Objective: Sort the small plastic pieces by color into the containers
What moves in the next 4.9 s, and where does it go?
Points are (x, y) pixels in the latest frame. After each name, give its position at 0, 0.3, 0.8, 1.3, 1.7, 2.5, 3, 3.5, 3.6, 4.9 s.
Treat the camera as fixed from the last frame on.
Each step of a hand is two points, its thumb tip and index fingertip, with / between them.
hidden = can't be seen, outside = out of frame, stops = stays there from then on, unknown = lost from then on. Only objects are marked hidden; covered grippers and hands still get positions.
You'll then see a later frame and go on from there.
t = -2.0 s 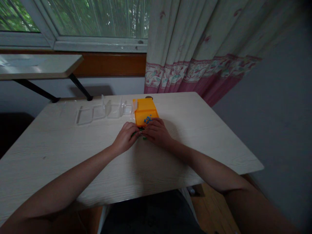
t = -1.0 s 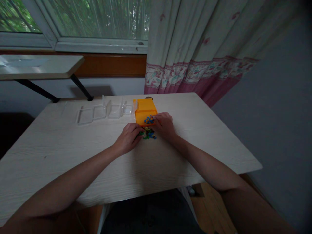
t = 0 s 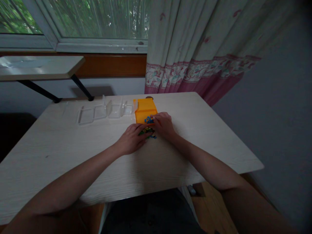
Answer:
left hand: (145, 141)/(151, 134) (143, 138)/(147, 134) (142, 135)/(143, 134) (141, 136)/(143, 134) (142, 137)/(144, 135) (140, 133)/(143, 131) (137, 131)/(141, 128) (137, 132)/(142, 130) (138, 133)/(142, 131) (141, 135)/(140, 134)
right hand: (153, 118)/(151, 118) (153, 118)/(151, 118) (153, 118)/(151, 118) (153, 118)/(151, 119) (150, 126)/(148, 125) (146, 133)/(143, 132) (152, 121)/(152, 121) (153, 119)/(152, 121) (152, 120)/(152, 121) (151, 123)/(149, 123)

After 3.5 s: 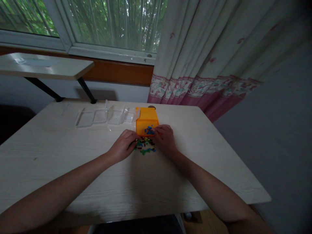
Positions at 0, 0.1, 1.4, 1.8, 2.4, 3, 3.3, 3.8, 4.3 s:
left hand: (136, 142)/(141, 140) (136, 142)/(141, 141) (140, 145)/(139, 144) (139, 143)/(138, 142) (138, 143)/(141, 139) (137, 144)/(142, 141) (138, 144)/(143, 142) (140, 147)/(141, 144) (140, 148)/(140, 145)
right hand: (153, 130)/(152, 131) (153, 130)/(152, 131) (151, 133)/(149, 134) (142, 146)/(141, 144) (143, 145)/(141, 144) (153, 130)/(152, 128) stops

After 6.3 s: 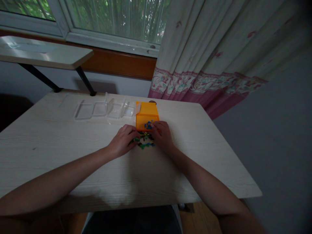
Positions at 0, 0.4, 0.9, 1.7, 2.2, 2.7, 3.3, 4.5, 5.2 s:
right hand: (152, 126)/(150, 126) (152, 126)/(150, 126) (152, 126)/(150, 126) (151, 127)/(148, 127) (143, 140)/(140, 136) (141, 142)/(139, 142) (152, 125)/(152, 125) (152, 126)/(151, 123) (143, 141)/(141, 137)

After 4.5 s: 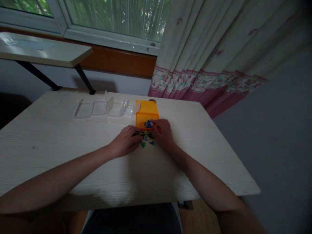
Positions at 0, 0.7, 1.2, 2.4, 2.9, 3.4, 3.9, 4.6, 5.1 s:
left hand: (139, 143)/(141, 142) (138, 136)/(137, 136) (140, 137)/(139, 138) (140, 143)/(145, 141) (140, 142)/(140, 142) (139, 137)/(138, 137) (139, 137)/(138, 139) (137, 136)/(142, 132) (142, 145)/(148, 140)
right hand: (152, 125)/(150, 122) (143, 139)/(140, 135) (141, 140)/(140, 139) (151, 124)/(151, 125) (152, 125)/(151, 125) (143, 140)/(140, 136) (142, 141)/(140, 139) (153, 124)/(152, 124) (154, 122)/(152, 122)

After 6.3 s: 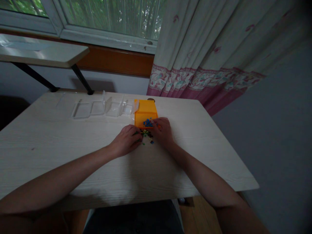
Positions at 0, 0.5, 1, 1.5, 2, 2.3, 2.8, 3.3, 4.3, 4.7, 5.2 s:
small green and mixed-color plastic pieces: (147, 135) (147, 135) (147, 135) (147, 135) (144, 136) (144, 136) (139, 137) stops
left hand: (140, 142)/(142, 141) (141, 138)/(140, 138) (139, 135)/(138, 136) (139, 137)/(140, 136) (140, 142)/(141, 138) (140, 141)/(140, 139) (137, 132)/(136, 134) (139, 133)/(136, 136) (137, 134)/(138, 133) (138, 134)/(139, 134) (140, 140)/(144, 135)
right hand: (152, 122)/(151, 122) (150, 124)/(149, 124) (141, 137)/(140, 135) (144, 133)/(142, 132) (147, 129)/(145, 128) (146, 129)/(144, 128) (142, 137)/(140, 134) (140, 138)/(139, 136) (143, 136)/(139, 134) (144, 133)/(142, 132) (153, 121)/(152, 120)

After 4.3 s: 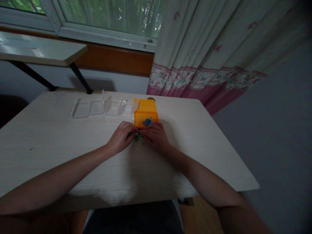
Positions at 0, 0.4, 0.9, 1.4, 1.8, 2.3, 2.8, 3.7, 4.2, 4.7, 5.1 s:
small green and mixed-color plastic pieces: (139, 136) (139, 136) (139, 136) (148, 135) (147, 135) (146, 135) (146, 135) (139, 138) (139, 138) (139, 138) (145, 134)
left hand: (137, 134)/(138, 133) (138, 134)/(139, 133) (139, 140)/(144, 135) (143, 149)/(153, 143) (142, 147)/(147, 143) (140, 143)/(143, 140) (142, 144)/(143, 140) (137, 132)/(136, 134) (137, 134)/(140, 132) (139, 141)/(146, 136) (140, 142)/(144, 139)
right hand: (142, 135)/(138, 133) (143, 133)/(141, 132) (153, 120)/(152, 120) (153, 120)/(151, 120) (153, 120)/(151, 122) (153, 120)/(150, 122) (153, 120)/(150, 122) (141, 137)/(138, 134) (140, 137)/(137, 135) (150, 125)/(147, 125) (150, 124)/(147, 124)

